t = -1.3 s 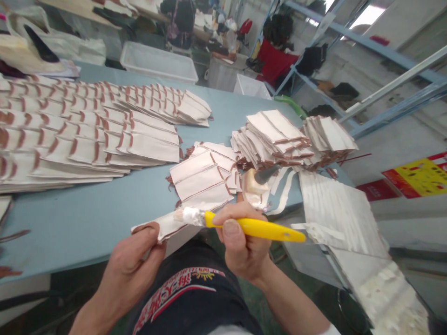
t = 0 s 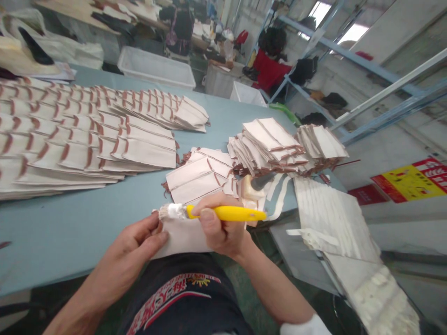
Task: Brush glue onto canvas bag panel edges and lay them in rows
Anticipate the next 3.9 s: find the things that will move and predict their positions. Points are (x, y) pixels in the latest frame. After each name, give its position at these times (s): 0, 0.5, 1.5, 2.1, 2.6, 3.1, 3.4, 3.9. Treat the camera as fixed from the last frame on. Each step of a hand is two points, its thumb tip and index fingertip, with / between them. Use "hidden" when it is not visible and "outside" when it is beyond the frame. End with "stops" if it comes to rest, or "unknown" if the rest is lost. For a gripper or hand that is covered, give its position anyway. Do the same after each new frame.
yellow-handled glue brush: (212, 213) (210, 197) (230, 234) (205, 267) (244, 210) (240, 214) (218, 257) (241, 194)
cream canvas bag with brown trim: (190, 234) (192, 236) (189, 232) (190, 225) (179, 204) (172, 204) (171, 201) (168, 210)
left hand: (175, 234)/(177, 227) (170, 243)/(182, 214) (169, 234)/(177, 211) (175, 234)/(181, 241) (166, 244)/(180, 249) (165, 239)/(179, 242) (165, 239)/(175, 241) (147, 209)/(161, 209)
right hand: (202, 208)/(192, 218) (196, 202)/(187, 209) (205, 235)/(199, 239) (179, 269)/(174, 270) (252, 199)/(236, 213) (226, 209)/(216, 215) (196, 256)/(189, 264) (238, 183)/(236, 194)

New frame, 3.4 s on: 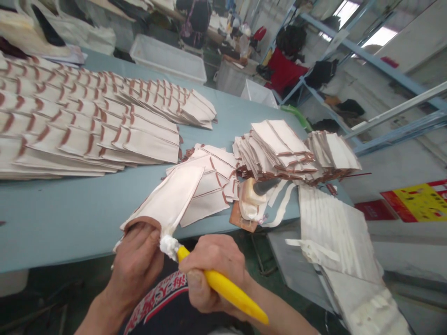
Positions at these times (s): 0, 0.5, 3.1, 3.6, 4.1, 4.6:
yellow-handled glue brush: (208, 275) (243, 200) hidden (181, 193) (253, 195) (277, 211)
cream canvas bag with brown trim: (166, 200) (161, 210) outside outside outside hidden
cream canvas bag with brown trim: (204, 194) (204, 194) (204, 194) (204, 194) (204, 194) (240, 173)
left hand: (156, 239)/(167, 242) (140, 206)/(156, 207) outside unknown
right hand: (183, 273)/(174, 281) (240, 188)/(237, 199) unknown

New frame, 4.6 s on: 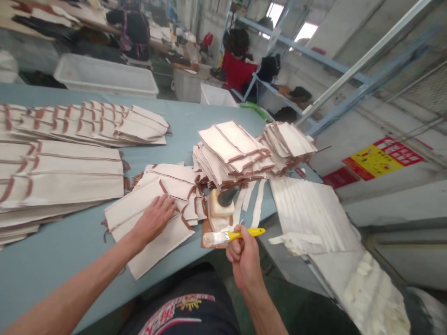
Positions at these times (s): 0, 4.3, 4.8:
yellow-handled glue brush: (234, 235) (245, 236) (245, 238)
right hand: (239, 222)/(236, 231) (238, 231)/(237, 229) (247, 234)/(245, 236)

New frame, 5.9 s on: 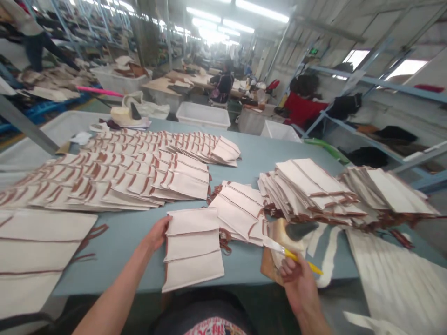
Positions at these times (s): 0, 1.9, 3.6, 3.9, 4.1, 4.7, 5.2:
yellow-handled glue brush: (291, 256) (283, 256) (279, 263) (285, 248) (284, 245) (281, 241) (285, 239)
cream canvas bag with brown trim: (193, 247) hidden hidden (228, 241) (236, 239) (231, 246) (230, 254)
right hand: (295, 250)/(290, 253) (282, 235)/(278, 254) (279, 244)/(275, 262) (294, 233)/(285, 246) (297, 228)/(286, 242) (298, 234)/(274, 240) (294, 233)/(269, 236)

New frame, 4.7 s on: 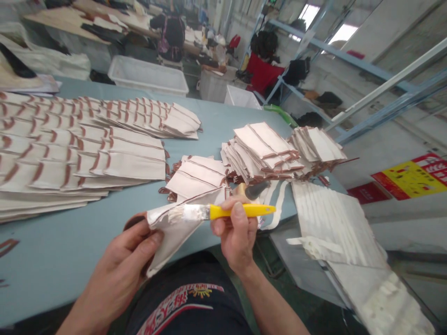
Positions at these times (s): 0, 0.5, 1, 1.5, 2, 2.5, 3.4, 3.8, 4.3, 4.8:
yellow-handled glue brush: (222, 211) (220, 210) (209, 216) (220, 211) (200, 213) (201, 229) (204, 167) (217, 185) (194, 224) (200, 216)
cream canvas bag with brown trim: (178, 228) (174, 237) (164, 234) (162, 238) (160, 233) (159, 229) (178, 218) (179, 224) (154, 222) (158, 222)
left hand: (171, 234)/(174, 222) (158, 240)/(161, 216) (149, 242)/(155, 215) (153, 240)/(153, 218) unknown
right hand: (236, 201)/(218, 212) (225, 203)/(207, 211) (213, 210)/(197, 214) (232, 205)/(214, 211) (213, 202)/(202, 210) (218, 218)/(199, 224) (201, 158)/(196, 165) (211, 174)/(202, 184) (203, 204)/(190, 225) (204, 199)/(195, 220)

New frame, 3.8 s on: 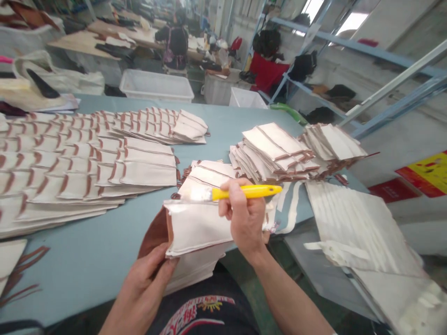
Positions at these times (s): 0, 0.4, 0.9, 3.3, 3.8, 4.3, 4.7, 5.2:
yellow-handled glue brush: (234, 193) (213, 234) (218, 226) (245, 278) (205, 247) (214, 206) (229, 205) (231, 293)
cream canvas bag with brown trim: (196, 233) (171, 230) (174, 231) (188, 268) (176, 275) (181, 274) (191, 265) (167, 263)
left hand: (183, 253)/(184, 258) (173, 255)/(173, 264) (171, 248)/(175, 258) (182, 252)/(179, 234) (170, 267)/(171, 243) (158, 264)/(175, 251) (175, 285)/(186, 282) (165, 285)/(169, 300)
right hand: (227, 182)/(218, 192) (220, 213)/(208, 234) (221, 209)/(212, 229) (221, 269)/(211, 267) (206, 256)/(193, 252) (201, 205)/(192, 200) (217, 201)/(208, 197) (218, 284)/(203, 289)

